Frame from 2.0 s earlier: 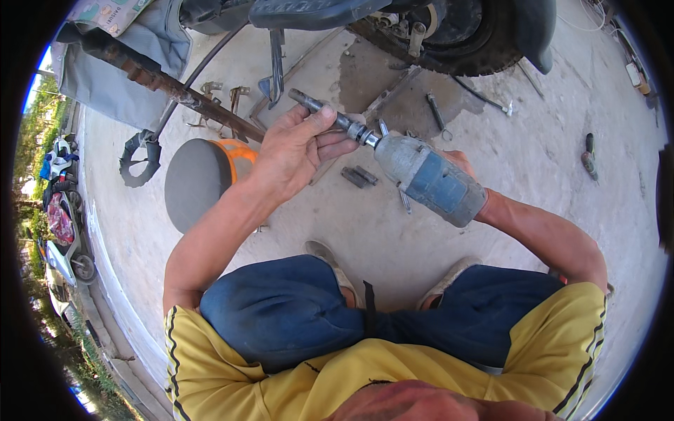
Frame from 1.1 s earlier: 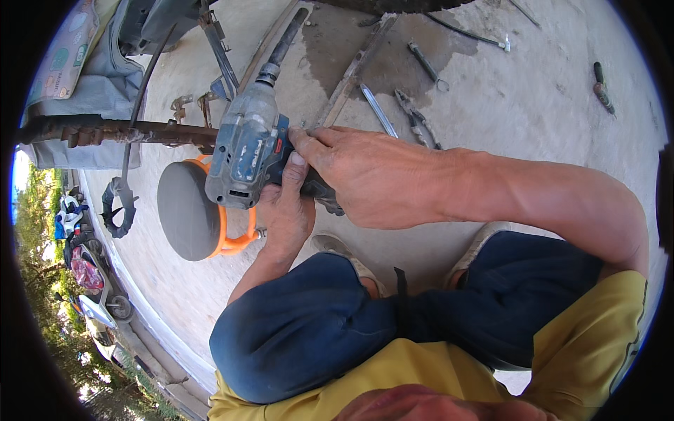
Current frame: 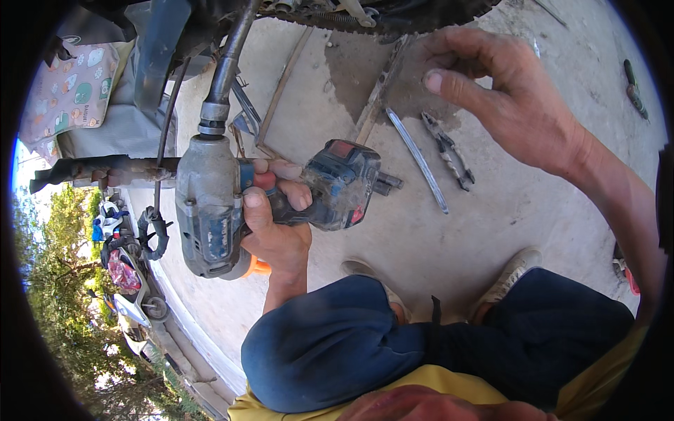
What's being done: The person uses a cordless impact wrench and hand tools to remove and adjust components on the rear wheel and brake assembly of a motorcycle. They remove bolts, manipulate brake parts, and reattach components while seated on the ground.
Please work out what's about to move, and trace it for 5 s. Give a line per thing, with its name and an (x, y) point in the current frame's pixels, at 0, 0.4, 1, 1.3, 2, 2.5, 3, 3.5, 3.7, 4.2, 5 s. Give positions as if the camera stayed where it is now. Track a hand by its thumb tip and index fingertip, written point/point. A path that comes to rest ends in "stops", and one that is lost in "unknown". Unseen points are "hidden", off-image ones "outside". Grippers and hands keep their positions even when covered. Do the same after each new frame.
cordless impact wrench with long socket: (219, 200) (255, 206) (208, 213) (212, 208) (230, 210) (212, 201) (219, 197) (216, 192) (214, 194) (289, 202) (387, 104)
left hand: (245, 195)/(261, 166) (285, 175)/(278, 169) (239, 200)/(261, 177) (247, 196)/(263, 179) (250, 203)/(264, 175) (227, 192)/(252, 165) (229, 183)/(259, 167) (232, 181)/(260, 169) (238, 180)/(268, 162) (328, 194)/(329, 181) (383, 137)/(376, 125)
right hand: (430, 76)/(420, 59) outside outside outside outside outside outside outside outside outside (601, 189)/(611, 167)

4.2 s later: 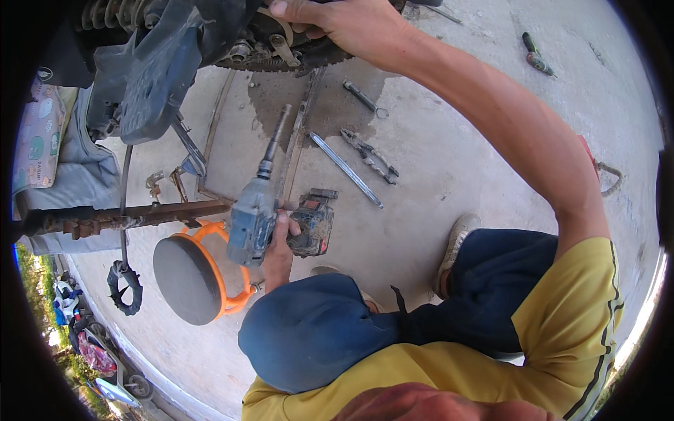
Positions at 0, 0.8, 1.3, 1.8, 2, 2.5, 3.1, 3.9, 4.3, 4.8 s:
cordless impact wrench with long socket: (256, 219) (314, 128) (319, 120) stops
left hand: (283, 211)/(280, 200) (314, 158)/(306, 150) (360, 187)/(357, 186) (477, 62)/(460, 57) (431, 57)/(405, 44) (415, 63)/(384, 46) (421, 61)/(392, 45) outside (329, 73)/(324, 84) (312, 93)/(295, 109)
right hand: (277, 1)/(282, 19) (520, 149)/(525, 129) (516, 154)/(528, 117) (517, 146)/(524, 123) (521, 149)/(521, 129) (525, 126)/(521, 117) outside outside unknown

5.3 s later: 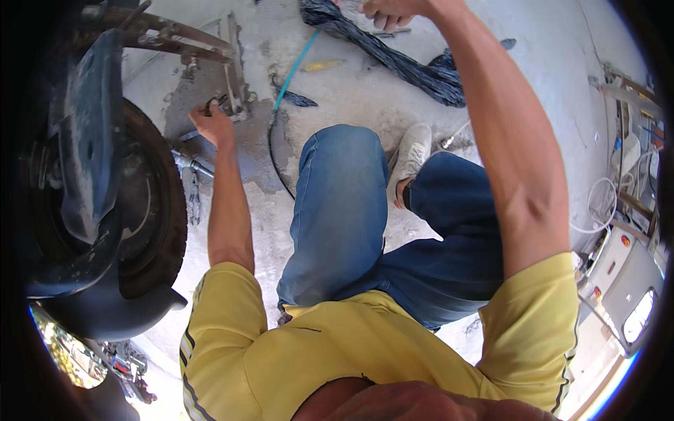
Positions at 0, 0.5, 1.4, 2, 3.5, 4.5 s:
small black metal brake bracket: (213, 106) (203, 110) (144, 158) (152, 167) hidden hidden
left hand: (216, 99)/(206, 102) (210, 129)/(202, 129) (161, 176)/(145, 173) (150, 191)/(151, 183) (108, 234)/(120, 226) (107, 212)/(112, 205)
right hand: (364, 19)/(374, 26) (204, 82)/(198, 99) (151, 125)/(140, 129) (148, 133)/(153, 142) (105, 148)/(101, 148) (103, 172)/(101, 162)

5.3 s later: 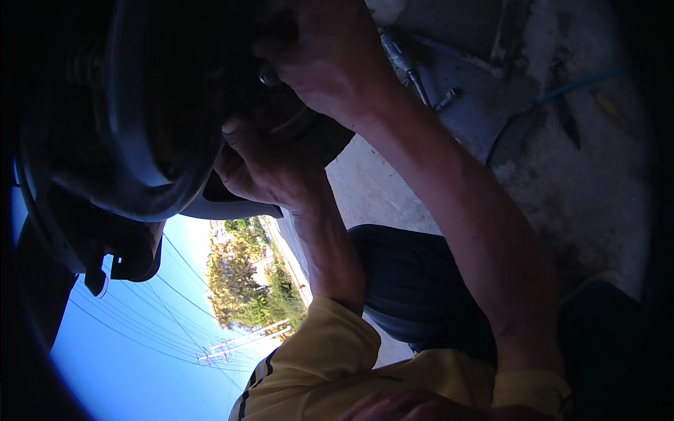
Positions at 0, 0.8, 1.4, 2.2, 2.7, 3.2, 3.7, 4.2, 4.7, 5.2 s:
left hand: (219, 127)/(256, 112) (236, 129)/(218, 112) (254, 111)/(223, 110) (224, 129)/(252, 112) (232, 127)/(232, 114) (215, 145)/(224, 113) (228, 131)/(232, 105) (280, 120)/(286, 123) (276, 104)/(257, 87) (276, 106)/(253, 90)
right hand: (269, 41)/(271, 14) (267, 34)/(275, 12) (274, 33)/(281, 9) outside outside (349, 8)/outside (352, 1)/outside (324, 17)/(325, 4) (295, 60)/(288, 50) (322, 77)/(297, 57)

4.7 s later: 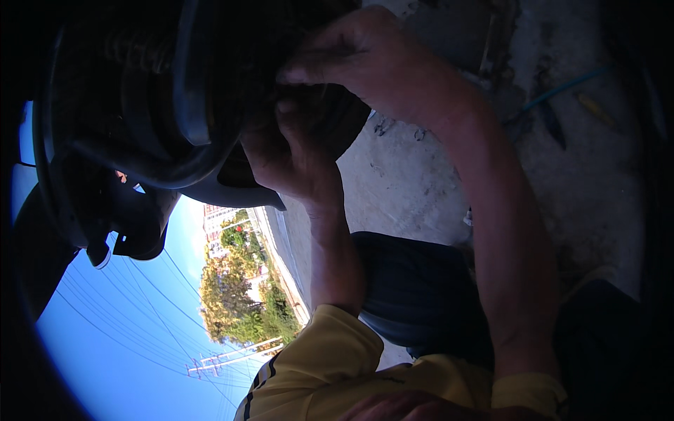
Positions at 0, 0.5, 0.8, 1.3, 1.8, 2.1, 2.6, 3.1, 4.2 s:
small black metal brake bracket: (280, 95) (286, 94) (290, 89) (301, 77) (309, 75) (319, 82) (355, 104) (310, 90) hidden
left hand: (282, 104)/(267, 90) (282, 106)/(263, 93) (284, 100)/(274, 89) (278, 110)/(315, 91) (299, 111)/(289, 86) (325, 110)/(299, 87) (335, 105)/(320, 88) (299, 99)/(293, 91) (256, 115)/(281, 108)
right hand: (300, 68)/(295, 60) (321, 84)/(302, 67) (317, 71)/(307, 65) (321, 49)/(324, 62) (328, 50)/(330, 62) (332, 72)/(332, 83) (347, 100)/(345, 109) (346, 67)/(342, 79) (305, 7)/(304, 13)

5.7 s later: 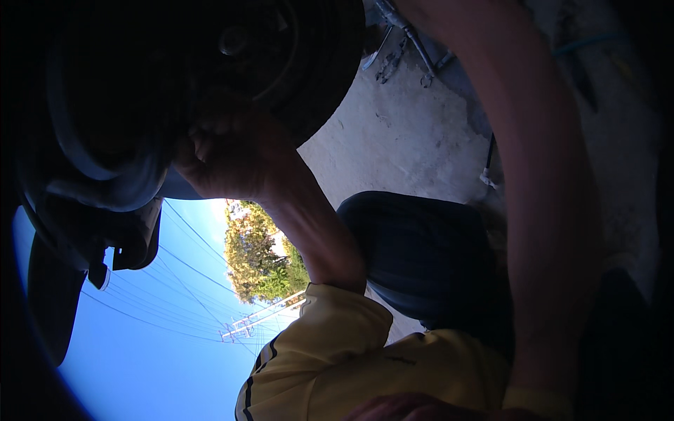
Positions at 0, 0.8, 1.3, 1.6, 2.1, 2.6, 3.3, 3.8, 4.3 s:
left hand: (171, 137)/(172, 111) (187, 149)/(187, 126) (211, 131)/(214, 119) (211, 125)/(209, 108) (208, 107)/(198, 89) (208, 106)/(201, 88) (202, 125)/(204, 91) (197, 124)/(203, 93) (206, 88)/(230, 83)
right hand: outside (327, 46)/(324, 18) (302, 47)/(300, 19) (301, 51)/(299, 24) (311, 40)/(299, 20) outside outside (227, 0)/outside (244, 12)/(242, 3)

